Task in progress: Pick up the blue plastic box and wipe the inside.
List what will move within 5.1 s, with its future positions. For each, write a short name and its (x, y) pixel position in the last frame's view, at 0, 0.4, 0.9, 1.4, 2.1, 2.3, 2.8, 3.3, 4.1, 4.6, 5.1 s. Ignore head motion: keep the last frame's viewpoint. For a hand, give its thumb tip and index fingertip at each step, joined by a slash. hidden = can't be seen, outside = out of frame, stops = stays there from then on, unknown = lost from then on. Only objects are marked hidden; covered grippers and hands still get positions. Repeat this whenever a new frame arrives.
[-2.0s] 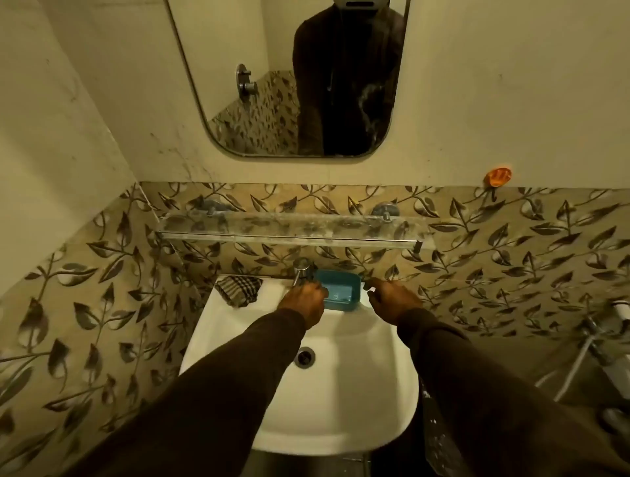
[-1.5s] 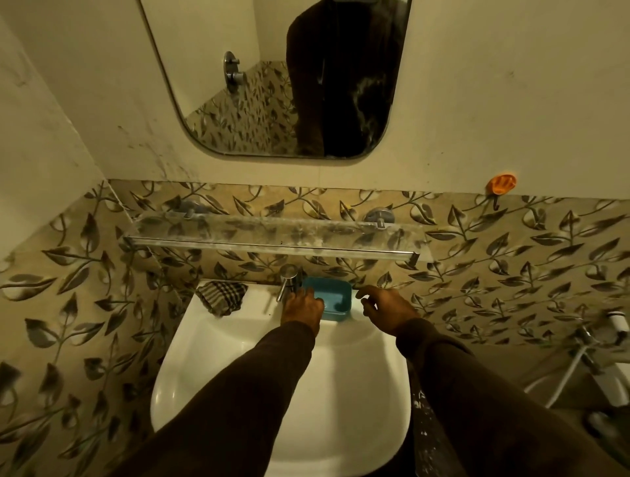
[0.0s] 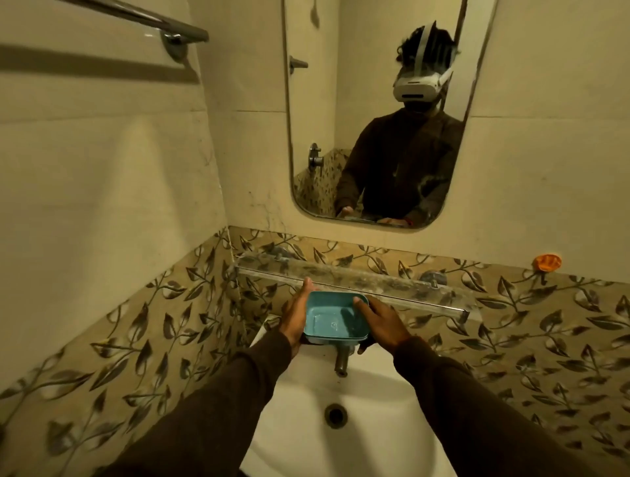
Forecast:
blue plastic box: (335, 318) (278, 298) (221, 303) (212, 298) (212, 297) (208, 290) (225, 271) (346, 253) (394, 263) (373, 249) (388, 270)
checkered cloth: (284, 333) (284, 333) (284, 333) (276, 330) (276, 331) (270, 324) (293, 286) (386, 242) (460, 247) (422, 248) (389, 249)
left hand: (311, 280)/(328, 302) (249, 270)/(271, 285) (180, 277)/(207, 289) (172, 272)/(198, 286) (172, 272)/(199, 284) (169, 264)/(195, 278) (184, 245)/(205, 257) (319, 219)/(331, 230) (356, 227)/(382, 246) (333, 227)/(366, 235) (358, 230)/(402, 246)
right hand: (354, 299)/(348, 303) (315, 286)/(304, 298) (286, 337)/(284, 324) (276, 346)/(272, 317) (268, 327)/(275, 324) (270, 325)/(269, 319) (301, 289)/(294, 267) (399, 246)/(394, 221) (468, 248)/(468, 232) (427, 248)/(427, 228) (399, 250)/(399, 223)

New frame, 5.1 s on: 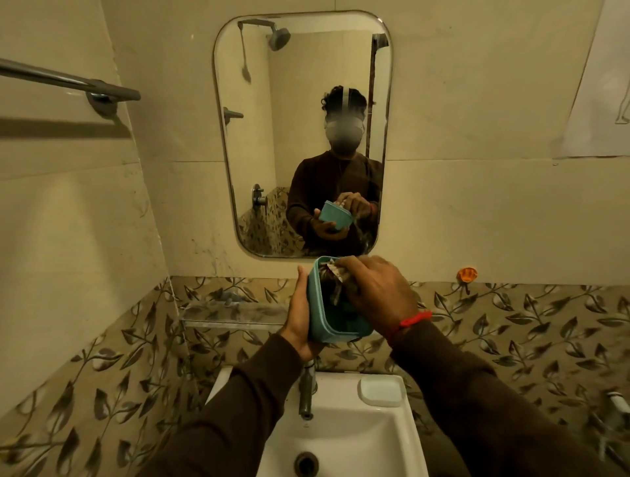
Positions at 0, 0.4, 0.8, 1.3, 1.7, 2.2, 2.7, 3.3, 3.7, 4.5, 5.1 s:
blue plastic box: (336, 302) (334, 305) (331, 303) (329, 296) (322, 287) (315, 283) (317, 286) (310, 288) (323, 296) (324, 291) (323, 302)
checkered cloth: (335, 281) (333, 300) (328, 323) (328, 287) (322, 309) (309, 302) (307, 274) (306, 278) (316, 268) (315, 269) (330, 319)
left hand: (303, 267)/(345, 277) (305, 271)/(340, 277) (308, 272)/(347, 285) (302, 258)/(335, 268) (293, 254)/(329, 268) (284, 257)/(327, 263) (293, 262)/(323, 262) (303, 269)/(330, 276) (312, 275)/(343, 284) (308, 269)/(339, 281) (304, 272)/(340, 293)
right hand: (342, 282)/(338, 257) (329, 296)/(316, 273) (326, 330)/(310, 313) (325, 286)/(323, 262) (317, 315)/(320, 293) (303, 309)/(295, 293) (301, 265)/(296, 244) (303, 284)/(298, 263) (315, 258)/(317, 231) (314, 258)/(317, 236) (338, 308)/(316, 312)

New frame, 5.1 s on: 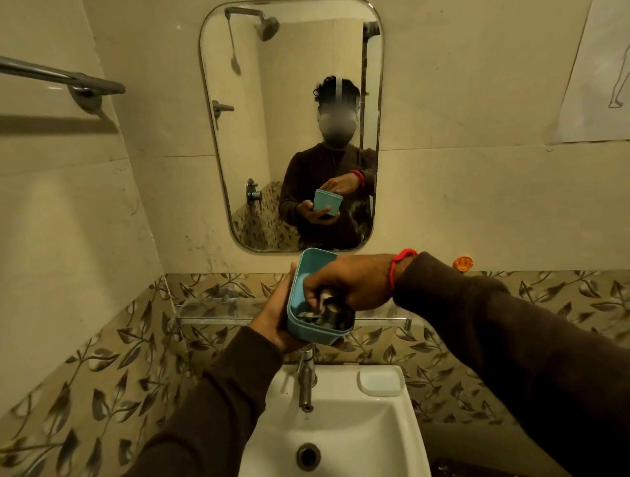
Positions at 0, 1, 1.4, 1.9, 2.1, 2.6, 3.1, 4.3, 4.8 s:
blue plastic box: (320, 295) (322, 281) (303, 278) (301, 268) (308, 279) (306, 287) (290, 291) (324, 309) (324, 305)
checkered cloth: (327, 312) (333, 298) (306, 302) (296, 250) (308, 266) (310, 311) (305, 247) (334, 292) (335, 300)
left hand: (300, 266)/(336, 285) (289, 244)/(321, 253) (262, 244)/(302, 249) (255, 242)/(300, 237) (261, 249)/(304, 247) (265, 249)/(302, 255) (247, 261)/(296, 264) (292, 269)/(338, 290) (296, 261)/(332, 274)
right hand: (335, 300)/(313, 305) (323, 302)/(312, 280) (315, 301)/(293, 286) (298, 252)/(299, 236) (311, 276)/(302, 253) (308, 315)/(290, 289) (325, 251)/(312, 229) (320, 297)/(308, 275) (324, 314)/(319, 292)

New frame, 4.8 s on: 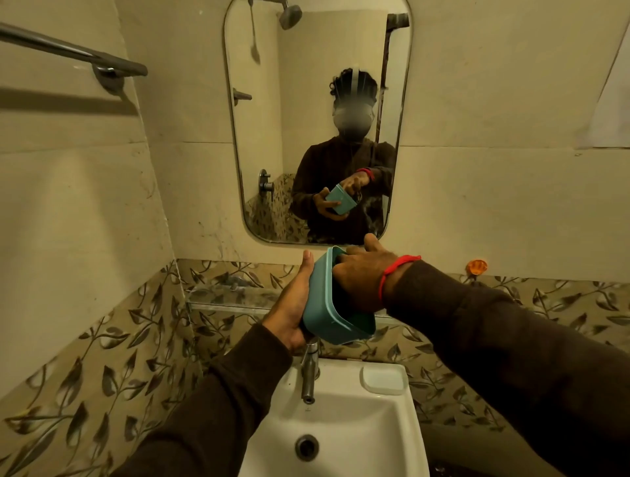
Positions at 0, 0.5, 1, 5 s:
blue plastic box: (335, 299) (320, 289) (325, 280) hidden
checkered cloth: (346, 295) (334, 259) (334, 285) (291, 279)
left hand: (309, 254)/(344, 269) (286, 251)/(334, 266) (292, 239)/(323, 244) unknown
right hand: (335, 309)/(331, 286) (341, 258)/(331, 248) (330, 294)/(323, 265) (299, 272)/(298, 258)

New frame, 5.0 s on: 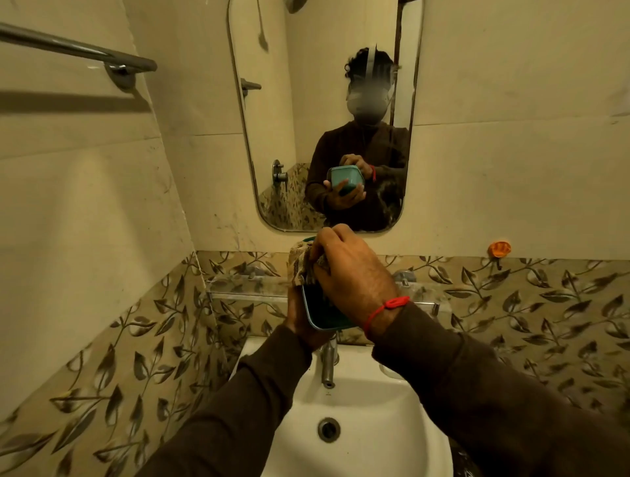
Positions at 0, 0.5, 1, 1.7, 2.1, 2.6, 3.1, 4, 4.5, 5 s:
blue plastic box: hidden hidden (341, 281) (331, 276) (341, 285) (340, 273) (327, 269) (328, 279) (338, 286) (336, 282)
checkered cloth: (305, 266) (306, 330) (312, 259) (309, 307) (332, 271) (333, 288) (334, 305) (339, 254) (351, 275) (353, 302)
right hand: (312, 257)/(311, 244) (325, 315)/(320, 327) (322, 255)/(318, 251) (329, 299)/(327, 309) (338, 273)/(322, 260) (338, 282)/(323, 258) (331, 307)/(313, 294) (333, 284)/(316, 270) (339, 276)/(326, 268) (339, 298)/(320, 283)

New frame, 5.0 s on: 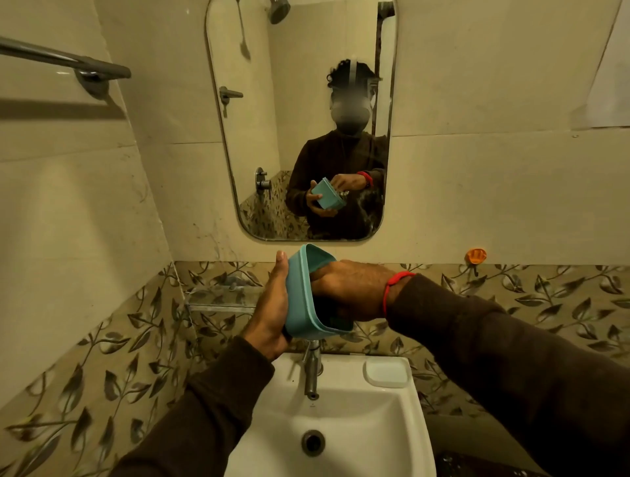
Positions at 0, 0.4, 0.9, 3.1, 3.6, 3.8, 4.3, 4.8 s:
blue plastic box: (316, 292) (305, 297) (283, 279) hidden (306, 336) (323, 317) (308, 332) (306, 271)
checkered cloth: (333, 313) (322, 324) (332, 269) (293, 307) (323, 281) (337, 269) (304, 300) (353, 261)
left hand: (281, 254)/(316, 266) (277, 260)/(306, 285) (237, 254)/(279, 253) unknown
right hand: (318, 310)/(299, 294) (324, 304)/(309, 311) (326, 258)/(314, 252) (301, 307)/(285, 295) (326, 281)/(320, 271) (338, 270)/(335, 261) (301, 318)/(297, 286) (351, 230)/(337, 224)

